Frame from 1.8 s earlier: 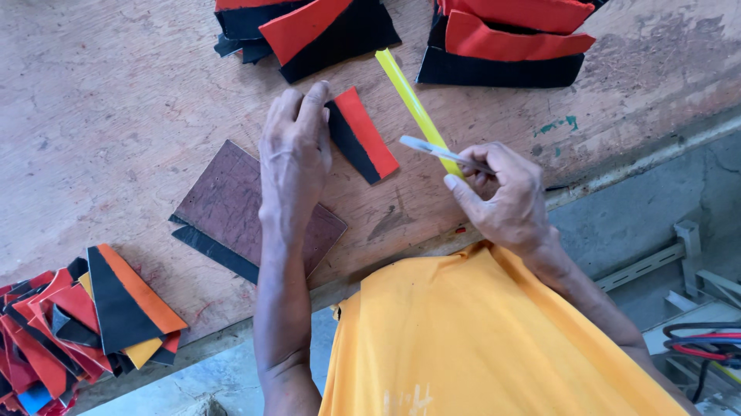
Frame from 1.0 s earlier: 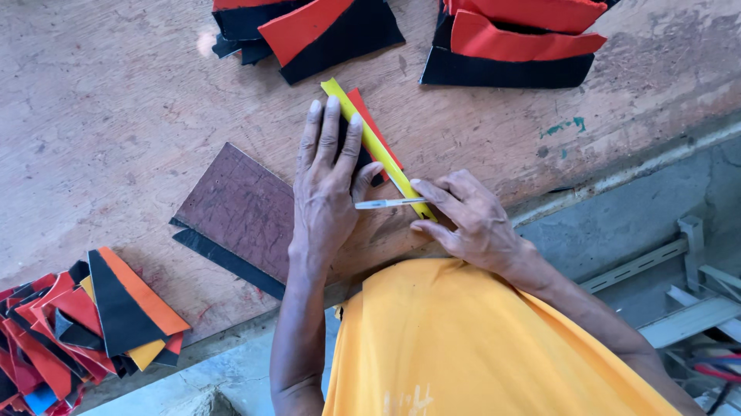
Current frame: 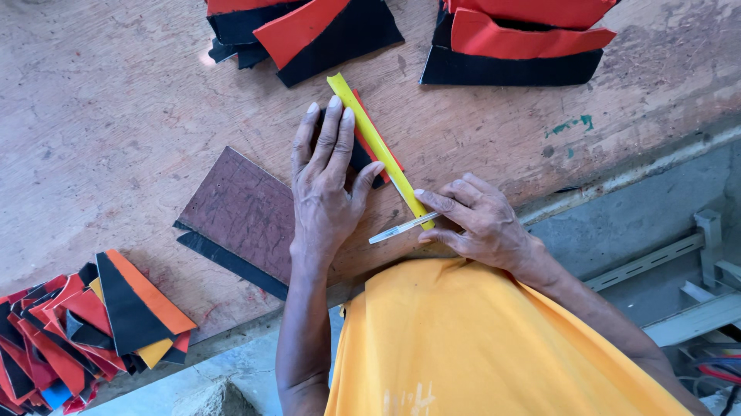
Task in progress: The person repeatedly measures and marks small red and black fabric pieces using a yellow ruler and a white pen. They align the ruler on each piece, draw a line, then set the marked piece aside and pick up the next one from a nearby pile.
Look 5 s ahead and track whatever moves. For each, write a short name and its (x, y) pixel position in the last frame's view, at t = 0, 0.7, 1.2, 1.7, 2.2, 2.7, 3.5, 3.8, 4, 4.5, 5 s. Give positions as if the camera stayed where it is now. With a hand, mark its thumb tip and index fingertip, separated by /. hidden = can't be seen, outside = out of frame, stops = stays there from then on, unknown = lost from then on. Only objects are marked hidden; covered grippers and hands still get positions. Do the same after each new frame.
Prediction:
yellow ruler: (382, 151) (381, 153) (382, 153) (379, 153) (374, 152) (372, 151) (372, 154) (370, 153) (371, 153) (373, 152) (390, 134)
white ballpoint pen: (408, 226) (407, 228) (407, 229) (479, 165) (459, 159) (454, 151) (427, 88) (401, 68) (400, 71) (432, 95) (459, 126)
left hand: (382, 167)/(347, 110) (380, 165)/(353, 115) (381, 165)/(353, 114) (382, 166)/(349, 112) (382, 168)/(342, 111) (379, 167)/(342, 113) (380, 167)/(342, 112) (380, 166)/(341, 111) (380, 165)/(341, 111) (380, 168)/(343, 112) (344, 152)/(286, 113)
right hand: (422, 243)/(418, 192) (422, 242)/(418, 192) (427, 238)/(421, 194) (429, 175)/(429, 170) (408, 171)/(413, 164) (406, 166)/(411, 160) (374, 105)/(379, 98) (352, 86)/(356, 79) (354, 90)/(356, 85) (397, 133)/(399, 132) (451, 164)/(473, 146)

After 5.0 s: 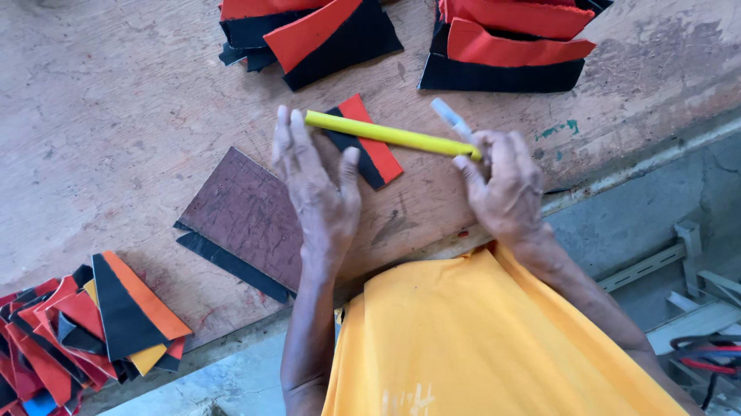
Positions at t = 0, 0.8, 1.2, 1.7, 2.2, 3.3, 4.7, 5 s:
yellow ruler: (394, 135) (372, 116) (384, 122) (408, 120) (393, 160) (399, 151) (440, 124) (436, 121)
white ballpoint pen: (461, 127) (431, 124) (424, 122) (465, 124) (427, 184) (418, 201) (464, 152) (472, 146)
small red and black fabric piece: (362, 142) (366, 143) (367, 144) (375, 136) (377, 135) (381, 133) (381, 146) (385, 156)
left hand: (351, 150)/(297, 110) (364, 146)/(342, 119) (349, 138)/(355, 118) (384, 156)/(364, 118) (386, 153)/(355, 121) (391, 156)/(373, 119) (345, 167)/(331, 152) (334, 130)/(348, 111)
right hand: (453, 164)/(474, 146) (438, 151)/(451, 139) (433, 150)/(448, 137) (466, 154)/(468, 149) (440, 199)/(447, 194) (430, 220)/(430, 177) (467, 177)/(480, 167) (469, 176)/(484, 160)

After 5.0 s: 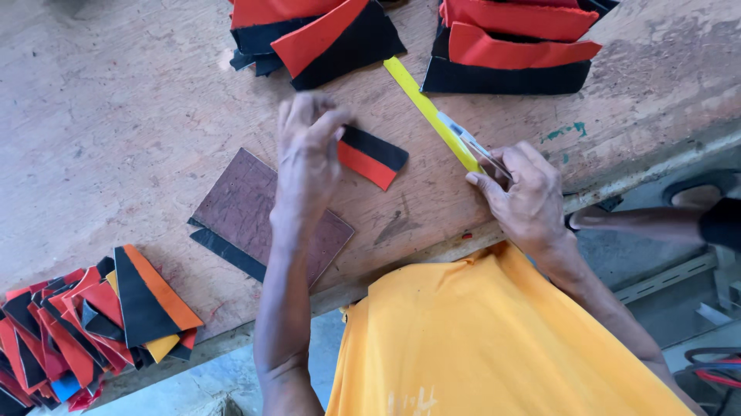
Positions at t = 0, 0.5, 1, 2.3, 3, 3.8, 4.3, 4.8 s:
yellow ruler: (438, 121) (433, 130) (451, 130) (373, 152) (381, 163) stops
white ballpoint pen: (475, 146) (476, 156) (486, 152) (385, 191) (391, 201) (396, 203) stops
small red and black fabric piece: (367, 155) (378, 165) (378, 165) (341, 154) (348, 148) (356, 146) stops
left hand: (336, 131)/(348, 113) (381, 90)/(384, 68) (322, 126)/(308, 115) (366, 167)/(339, 122) (380, 172)/(355, 135) (383, 172)/(344, 127) stops
right hand: (471, 176)/(487, 159) (470, 186)/(488, 164) (476, 175)/(486, 161) (396, 218)/(399, 188) (418, 222)/(402, 180) (420, 225)/(411, 179) stops

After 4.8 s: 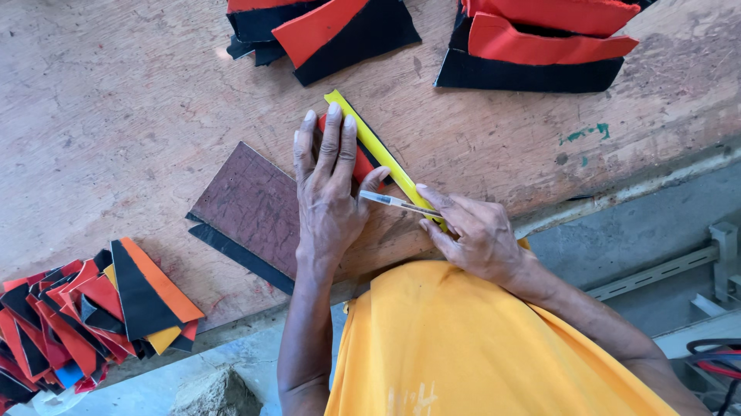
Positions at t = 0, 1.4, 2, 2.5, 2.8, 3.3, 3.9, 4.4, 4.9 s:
yellow ruler: (388, 161) (385, 158) (381, 160) (381, 158) (381, 157) (380, 156) (381, 152) (382, 160) (413, 119)
white ballpoint pen: (402, 205) (406, 192) (463, 123) (448, 138) (449, 139) (436, 121) (417, 89) (421, 59) (455, 120)
left hand: (386, 172)/(349, 120) (391, 172)/(352, 118) (390, 169)/(341, 116) (391, 168)/(342, 116) (391, 167)/(343, 116) (390, 168)/(344, 115) (390, 164)/(342, 111) (383, 163)/(337, 113) (332, 147)/(284, 112)
right hand: (423, 227)/(420, 180) (434, 209)/(425, 190) (408, 155)/(404, 138) (399, 159)/(400, 152) (402, 158)/(401, 152) (389, 139)/(388, 137) (372, 117)/(370, 114) (379, 99)/(373, 96) (449, 148)/(467, 132)

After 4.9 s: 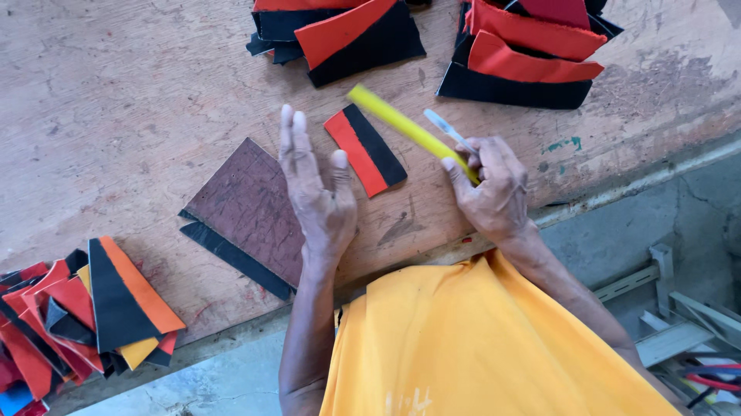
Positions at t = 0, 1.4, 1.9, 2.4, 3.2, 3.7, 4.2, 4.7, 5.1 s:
yellow ruler: (415, 132) (453, 178) (446, 178) (425, 171) (446, 38) (461, 13) outside (403, 136) (408, 140)
white ballpoint pen: (454, 135) (456, 193) (461, 189) (454, 200) (471, 84) (487, 77) (486, 85) (416, 218) (415, 220)
small red and black fabric piece: (365, 150) (418, 125) (489, 67) stops
tapered red and black fabric piece: (360, 39) (360, 39) (360, 39) (360, 39) (350, 13) (351, 110) (353, 128) (360, 123) (357, 129)
left hand: (341, 151)/(299, 113) (440, 134)/(487, 111) (447, 115)/(449, 100) (385, 169)/(378, 156) (352, 42)/outside (328, 107)/(315, 58) (319, 119)/(299, 70) (374, 130)/(360, 88) (396, 142)/(378, 95)
right hand: (447, 160)/(464, 146) (471, 190)/(473, 175) (470, 187)/(477, 173) (464, 192)/(475, 162) (486, 81)/(502, 48) (482, 67)/(500, 40) (473, 78)/(493, 52) (420, 183)/(427, 145) (419, 183)/(432, 147)

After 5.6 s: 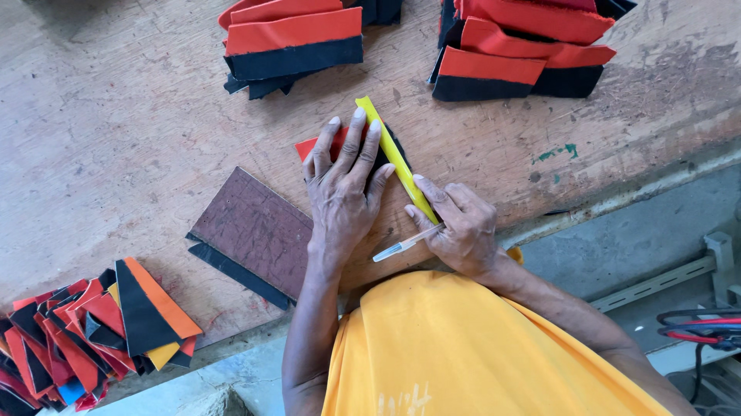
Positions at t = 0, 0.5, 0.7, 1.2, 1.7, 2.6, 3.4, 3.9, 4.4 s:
white ballpoint pen: (409, 243) (414, 245) (416, 248) (413, 246) (536, 182) (476, 151) (469, 148) (452, 119) (438, 108)
right hand: (411, 207)/(419, 174) (412, 208)/(419, 174) (415, 208)/(420, 176) (415, 210)/(416, 176) (470, 177)/(459, 172) (421, 168)/(429, 156) (416, 167)/(424, 154) (401, 139)/(409, 130) (386, 117)/(392, 109)

